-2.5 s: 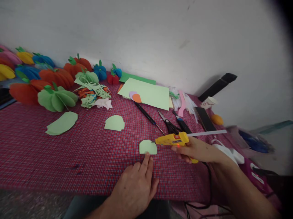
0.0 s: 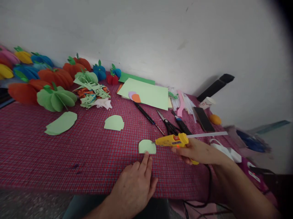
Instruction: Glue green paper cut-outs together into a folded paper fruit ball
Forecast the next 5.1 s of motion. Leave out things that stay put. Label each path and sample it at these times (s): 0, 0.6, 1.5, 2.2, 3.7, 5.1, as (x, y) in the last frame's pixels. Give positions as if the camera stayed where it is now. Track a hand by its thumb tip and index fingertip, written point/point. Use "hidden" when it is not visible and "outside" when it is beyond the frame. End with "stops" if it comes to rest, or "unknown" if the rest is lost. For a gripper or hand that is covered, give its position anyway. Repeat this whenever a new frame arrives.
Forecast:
yellow hot glue gun: (176, 141) (170, 138) (191, 135) (194, 137) stops
light green folded paper cut-out: (114, 123) (114, 123) (114, 123) (117, 123) (150, 141) (149, 146)
left hand: (154, 177)/(152, 159) (154, 178)/(152, 159) (127, 152)/(130, 140) (115, 129)/(114, 125) (149, 136)/(143, 141) (145, 148)/(141, 137)
right hand: (172, 151)/(171, 151) (166, 149)/(167, 150) (193, 144)/(195, 136) (193, 150)/(193, 135) (158, 138)/(156, 141) (155, 141)/(154, 146)

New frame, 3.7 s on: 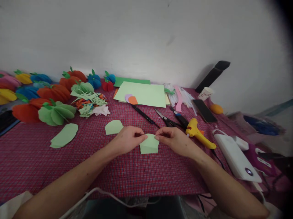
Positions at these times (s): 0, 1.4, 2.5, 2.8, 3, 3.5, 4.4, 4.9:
light green folded paper cut-out: (150, 141) (150, 146) (150, 146) (150, 146) (149, 146) (150, 148) hidden hidden
left hand: (147, 136)/(143, 142) (146, 148)/(141, 138) (145, 149)/(141, 139) (144, 149)/(141, 139) (145, 149)/(141, 138) (147, 149)/(150, 147) (146, 145)/(143, 140) (147, 152)/(146, 149)
right hand: (157, 137)/(156, 140) (155, 141)/(155, 145) (154, 141)/(154, 143) (156, 141)/(156, 140) (155, 146)/(154, 146) (153, 147)/(154, 150) (176, 154)/(168, 147) (158, 160)/(151, 152)

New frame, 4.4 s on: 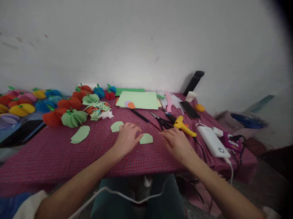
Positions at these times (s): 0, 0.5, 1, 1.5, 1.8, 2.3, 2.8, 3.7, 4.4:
left hand: (143, 134)/(141, 132) (145, 141)/(144, 139) (141, 133)/(138, 135) (142, 143)/(146, 136) (143, 147)/(147, 141) (143, 151)/(147, 143) (141, 151)/(148, 142) (150, 160)/(148, 142) (150, 149)/(148, 136)
right hand: (164, 138)/(158, 135) (153, 146)/(147, 142) (159, 142)/(152, 137) (145, 145)/(145, 136) (153, 143)/(148, 137) (151, 149)/(147, 140) (159, 143)/(153, 137) (153, 148)/(148, 141) (150, 142)/(145, 138)

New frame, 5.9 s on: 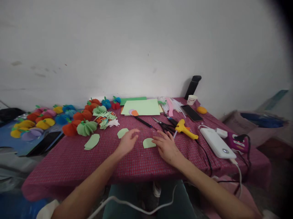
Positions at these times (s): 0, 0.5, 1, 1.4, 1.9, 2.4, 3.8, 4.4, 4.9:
glued stack of green paper cut-outs: (149, 143) (149, 143) (149, 144) (149, 143) (150, 143) (149, 142) (151, 148) (152, 151) (156, 142)
left hand: (139, 134)/(140, 133) (152, 158)/(150, 144) (155, 159)/(151, 142) (135, 136)/(140, 132) (147, 149)/(151, 145) (147, 143)/(146, 139) (145, 148)/(147, 146) (144, 152)/(149, 153) (148, 149)/(149, 145)
right hand: (160, 145)/(151, 142) (155, 149)/(148, 146) (154, 144)/(147, 142) (156, 139)/(150, 137) (152, 142)/(148, 141) (154, 140)/(153, 138) (155, 149)/(153, 149) (160, 151)/(155, 152) (157, 147)/(158, 145)

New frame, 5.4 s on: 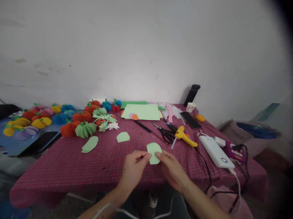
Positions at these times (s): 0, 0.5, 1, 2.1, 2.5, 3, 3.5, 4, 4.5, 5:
yellow hot glue gun: (183, 135) (183, 135) (183, 135) (183, 135) (183, 135) (183, 135) (183, 135) (181, 133) (185, 132) (168, 143)
glued stack of green paper cut-outs: (154, 153) (153, 154) (151, 155) (149, 149) stops
left hand: (150, 155)/(151, 156) (145, 152)/(148, 153) (145, 149)/(148, 151) (134, 152)/(139, 145) (148, 160)/(150, 148) (153, 166)/(151, 148) (149, 160)/(150, 150) (143, 155)/(147, 150) (140, 165)/(146, 159) (135, 145)/(145, 146)
right hand: (156, 155)/(154, 155) (155, 154)/(156, 160) (153, 156)/(153, 161) (152, 150)/(153, 152) (154, 155)/(150, 147) (152, 156)/(147, 148) (157, 154)/(152, 146) (185, 142)/(183, 132) (185, 137)/(184, 128) (168, 150)/(166, 151)

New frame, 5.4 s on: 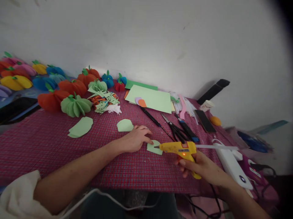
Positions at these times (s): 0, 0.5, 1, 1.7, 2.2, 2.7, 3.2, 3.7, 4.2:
yellow hot glue gun: (182, 149) (177, 149) (177, 149) (174, 146) (173, 146) (173, 149) (173, 149) (172, 145) (174, 143)
left hand: (142, 140)/(154, 146) (142, 141)/(152, 146) (141, 140)/(152, 147) (136, 126)/(143, 130) (135, 127)/(144, 131) (137, 131)/(147, 136) (140, 138)/(148, 141) (139, 138)/(148, 143) (147, 151)/(148, 147)
right hand: (179, 162)/(176, 162) (173, 160)/(173, 161) (173, 158)/(175, 163) (171, 156)/(171, 159) (170, 155)/(171, 159) (171, 160)/(169, 160) (170, 158)/(168, 157) (169, 155)/(169, 157) (171, 151)/(172, 157)

